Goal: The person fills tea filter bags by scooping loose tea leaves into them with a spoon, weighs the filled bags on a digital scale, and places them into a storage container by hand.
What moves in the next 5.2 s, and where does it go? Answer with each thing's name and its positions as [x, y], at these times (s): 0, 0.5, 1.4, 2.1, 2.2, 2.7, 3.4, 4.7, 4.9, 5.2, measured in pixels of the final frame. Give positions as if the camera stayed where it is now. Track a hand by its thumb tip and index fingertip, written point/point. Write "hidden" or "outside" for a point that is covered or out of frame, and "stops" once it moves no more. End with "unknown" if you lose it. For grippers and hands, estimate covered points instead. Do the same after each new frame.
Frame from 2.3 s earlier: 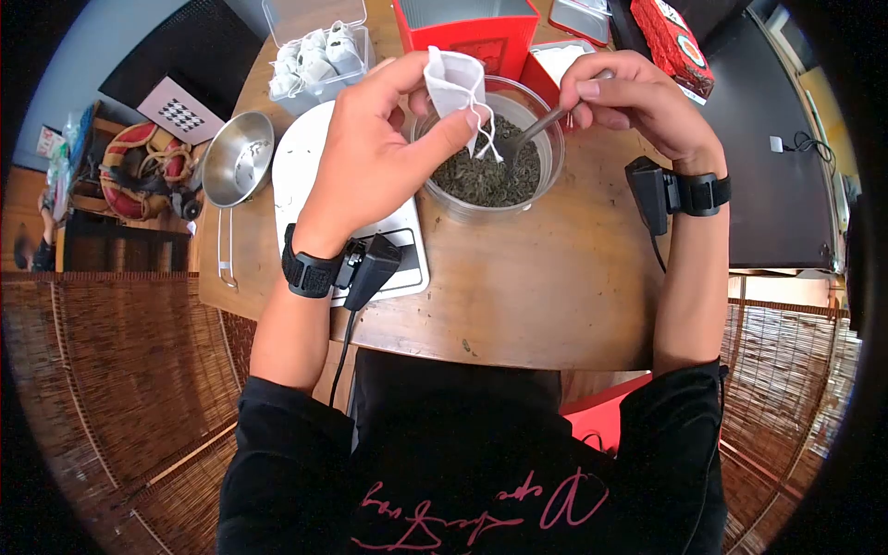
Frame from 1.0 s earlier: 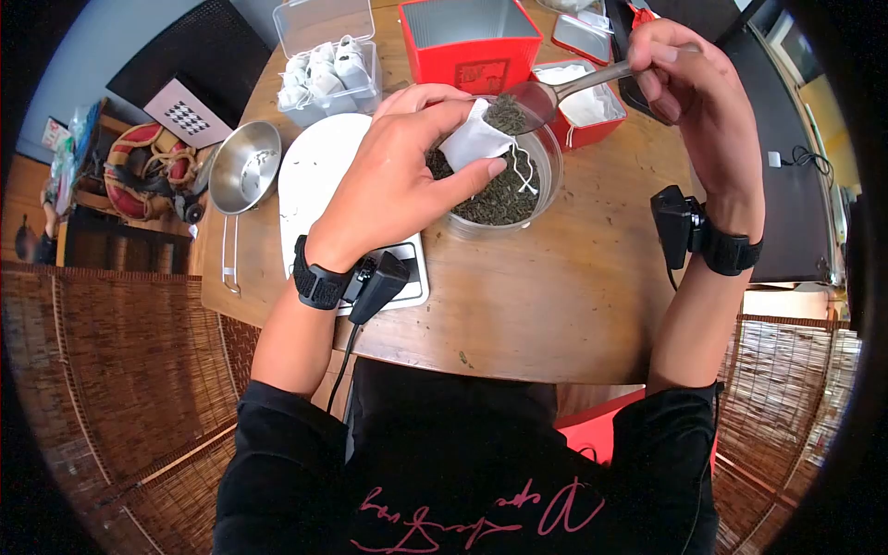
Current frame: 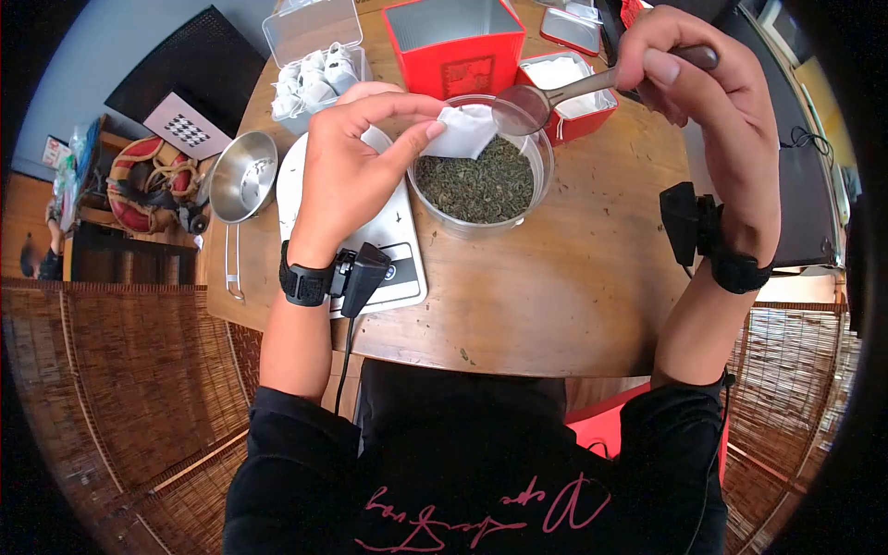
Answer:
white drawstring tea filter bag: [462, 132] [461, 132] [469, 141] [467, 148] [468, 150] [468, 150] [462, 128] [458, 130] [462, 135] [463, 139]
metal spoon: [588, 85] [529, 140] [528, 135] [568, 92] [567, 93] [560, 91] [524, 136] [534, 133] [562, 116] [533, 145]
left hand: [433, 131]/[436, 107] [434, 129]/[434, 113] [444, 141]/[444, 130] [450, 144]/[449, 130] [452, 147]/[450, 132] [452, 151]/[450, 136] [442, 126]/[435, 118] [440, 125]/[432, 115] [443, 129]/[437, 122] [446, 140]/[440, 132]
right hand: [640, 49]/[625, 69] [553, 117]/[553, 128] [558, 91]/[547, 113] [620, 42]/[599, 59] [616, 44]/[593, 63] [600, 50]/[573, 73] [542, 74]/[525, 113] [533, 89]/[541, 119] [567, 83]/[565, 104] [543, 118]/[540, 134]

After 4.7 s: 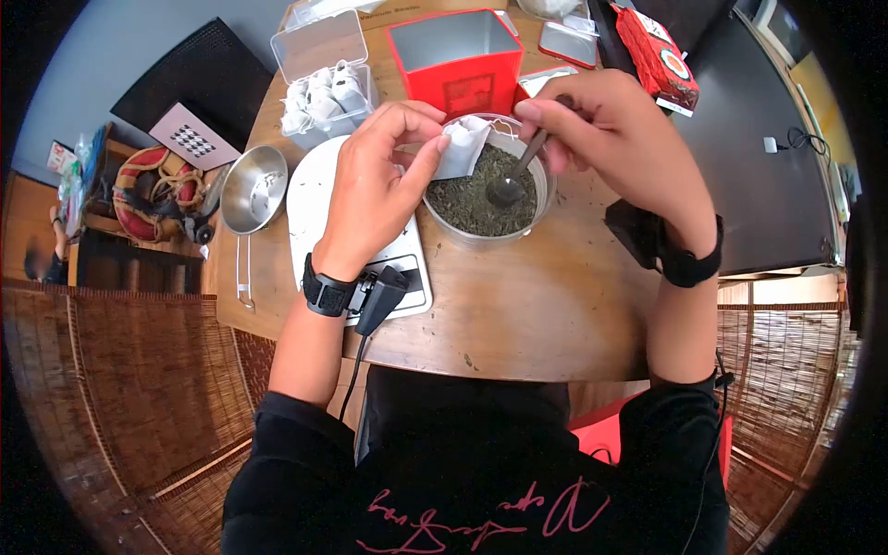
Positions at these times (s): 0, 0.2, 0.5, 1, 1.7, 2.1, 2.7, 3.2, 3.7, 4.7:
white drawstring tea filter bag: [461, 147] [465, 152] [465, 156] [466, 157] [470, 169] [469, 171] [472, 165] stops
metal spoon: [531, 150] [557, 133] [531, 161] [514, 161] [554, 111] [561, 111] [553, 107] [536, 121] [558, 97] [552, 126]
left hand: [444, 142]/[436, 133] [446, 146]/[440, 140] [449, 157]/[444, 149] [446, 166]/[441, 157] [450, 176]/[451, 163] stops
right hand: [529, 108]/[538, 136] [562, 102]/[561, 121] [540, 135]/[537, 150] [533, 125]/[529, 146] [596, 68]/[578, 90] [594, 72]/[579, 92] [589, 73]/[574, 89] [571, 70]/[557, 93] [596, 47]/[583, 82] [584, 50]/[577, 95]

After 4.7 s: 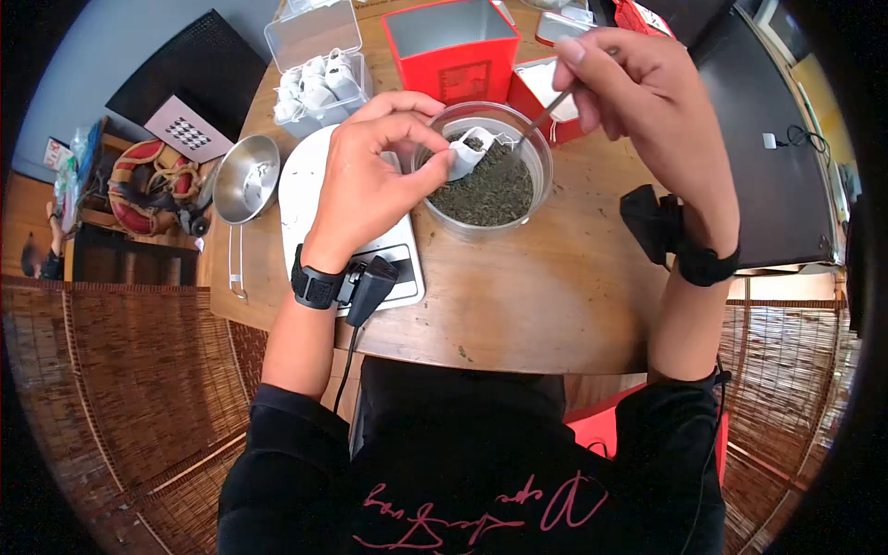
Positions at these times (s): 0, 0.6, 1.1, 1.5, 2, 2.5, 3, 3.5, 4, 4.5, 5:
white drawstring tea filter bag: [469, 153] [466, 144] [457, 138] [456, 137] [455, 138] [459, 142] [458, 143] [467, 152] [468, 154] stops
metal spoon: [548, 111] [524, 132] [520, 126] [518, 130] [528, 138] [534, 140] [519, 167] [531, 151] [572, 110] [559, 99] [562, 99]
left hand: [445, 158]/[443, 149] [444, 144]/[440, 135] [437, 134]/[430, 128] [435, 133]/[429, 129] [434, 134]/[429, 130] [439, 139]/[437, 131] [434, 139]/[432, 129] [442, 150]/[441, 138] [446, 155]/[443, 143] stops
right hand: [581, 34]/[574, 80] [525, 71]/[523, 110] [514, 80]/[522, 109] [509, 90]/[523, 116] [523, 91]/[531, 120] [550, 117]/[546, 121] [533, 148]/[522, 158] [554, 111]/[550, 132] [614, 64]/[596, 81] [603, 53]/[592, 78] [602, 62]/[591, 81]

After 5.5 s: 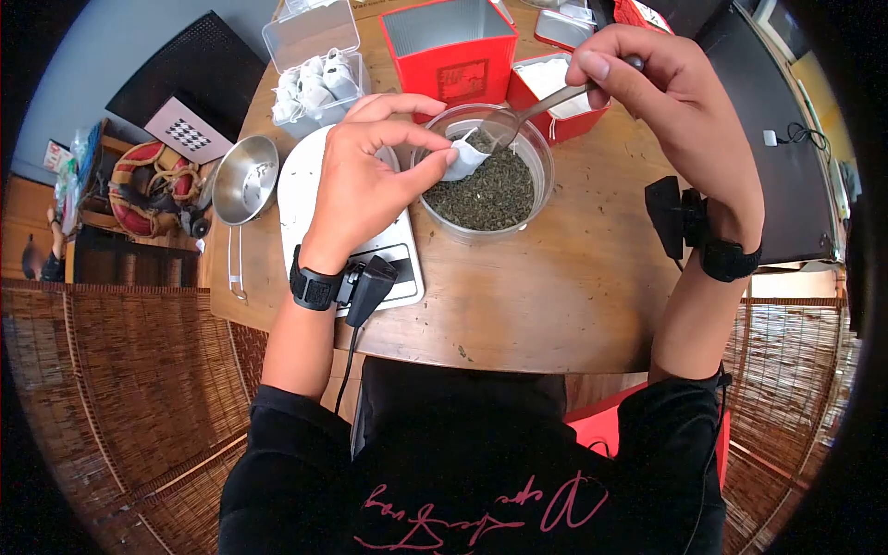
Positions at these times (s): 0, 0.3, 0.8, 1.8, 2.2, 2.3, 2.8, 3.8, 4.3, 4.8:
metal spoon: [552, 100] [545, 105] [541, 101] [519, 101] [516, 147] [485, 153] [538, 126] [549, 129] [510, 169] [514, 153]
left hand: [442, 157]/[445, 145] [443, 157]/[444, 146] [444, 155]/[439, 144] [443, 154]/[438, 146] [438, 140]/[432, 132] stops
right hand: [598, 62]/[582, 77] [588, 60]/[570, 77] [598, 39]/[583, 73] [562, 34]/[558, 75] [519, 90]/[518, 118] [487, 116]/[493, 137] [537, 86]/[552, 113] [579, 117]/[568, 101] [526, 153]/[516, 147] [530, 130]/[519, 136]

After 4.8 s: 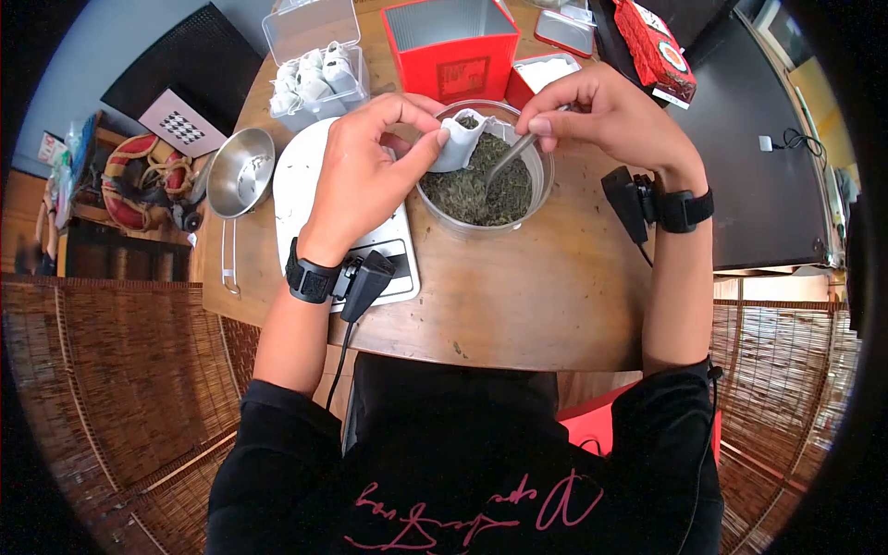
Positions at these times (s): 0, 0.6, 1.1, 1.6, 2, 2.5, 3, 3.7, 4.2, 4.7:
metal spoon: [515, 150] [554, 115] [558, 92] [571, 90] [569, 96] [583, 89] [570, 93] [577, 92] [570, 93] [558, 101]
right hand: [532, 128]/[521, 133] [581, 86]/[567, 92] [589, 61]/[579, 61] [604, 68]/[594, 67] [602, 74]/[594, 74] [616, 66]/[608, 68] [606, 70]/[600, 74] [610, 75]/[600, 74] [605, 73]/[599, 76] [582, 83]/[572, 74]

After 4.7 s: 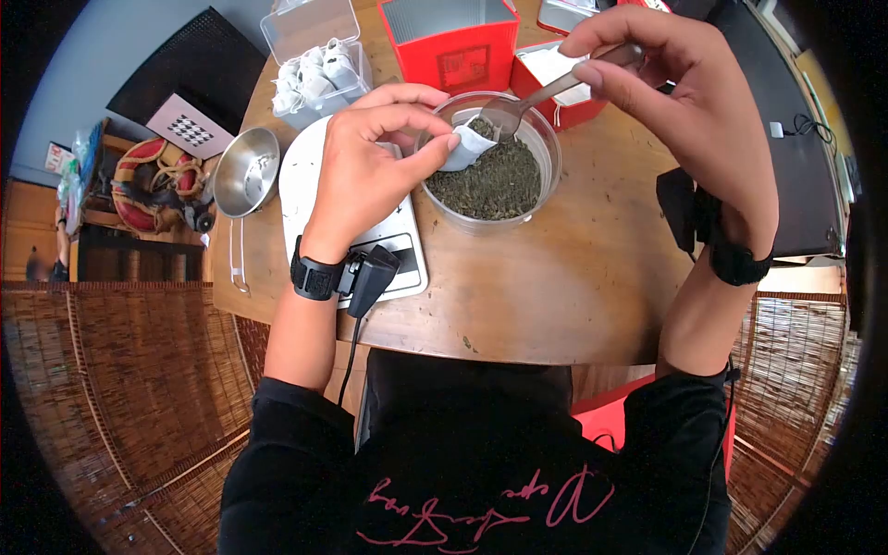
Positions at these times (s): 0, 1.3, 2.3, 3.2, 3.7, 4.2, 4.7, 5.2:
metal spoon: [558, 86] [558, 94] [550, 89] [533, 106] [586, 86] [522, 152] [481, 182] [481, 182]
left hand: [447, 141]/[448, 129] [441, 138]/[444, 128] [442, 130]/[449, 117] [442, 129]/[446, 118] [445, 128]/[445, 117] [427, 108]/[427, 95] [435, 112]/[435, 99] [461, 150]/[468, 111]
right hand: [582, 66]/[571, 58] [596, 88]/[577, 88] [596, 82]/[577, 76] [589, 95]/[572, 93] [629, 72]/[613, 72] [553, 138]/[557, 121] [522, 109]/[531, 99] [502, 113]/[504, 102]

